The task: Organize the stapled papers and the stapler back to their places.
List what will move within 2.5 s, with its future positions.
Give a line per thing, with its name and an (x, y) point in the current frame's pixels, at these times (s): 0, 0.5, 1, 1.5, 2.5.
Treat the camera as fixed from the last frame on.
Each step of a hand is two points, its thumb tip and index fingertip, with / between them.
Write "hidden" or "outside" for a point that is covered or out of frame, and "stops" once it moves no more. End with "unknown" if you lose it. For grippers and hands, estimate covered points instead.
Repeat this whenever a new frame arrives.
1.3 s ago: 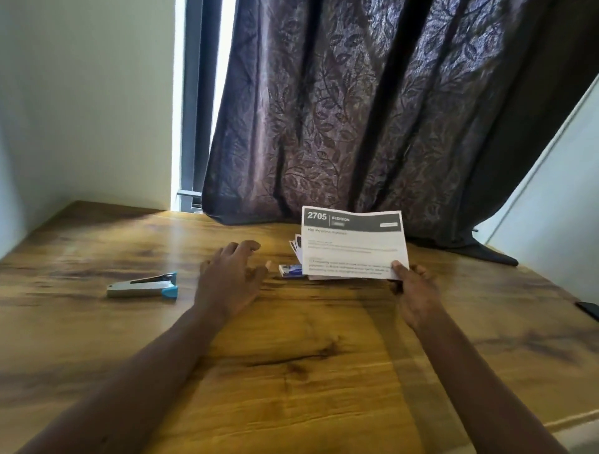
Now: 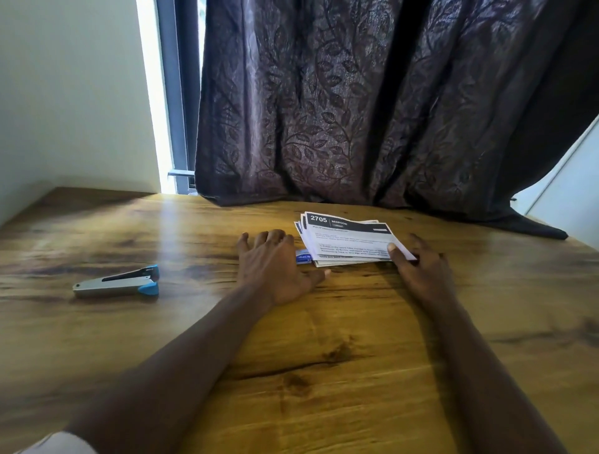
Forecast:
grey and blue stapler: (118, 284) (118, 284) (118, 284) (118, 284) (346, 301)
small blue staple box: (301, 256) (301, 256) (301, 256) (301, 256) (418, 283)
left hand: (332, 271)/(294, 239) (332, 264)/(316, 246) (325, 265)/(302, 237) (156, 290)/(142, 247) (358, 300)/(334, 273)
right hand: (392, 245)/(408, 234) (388, 252)/(393, 249) (378, 251)/(394, 233) (317, 293)/(327, 253) (417, 289)/(425, 275)

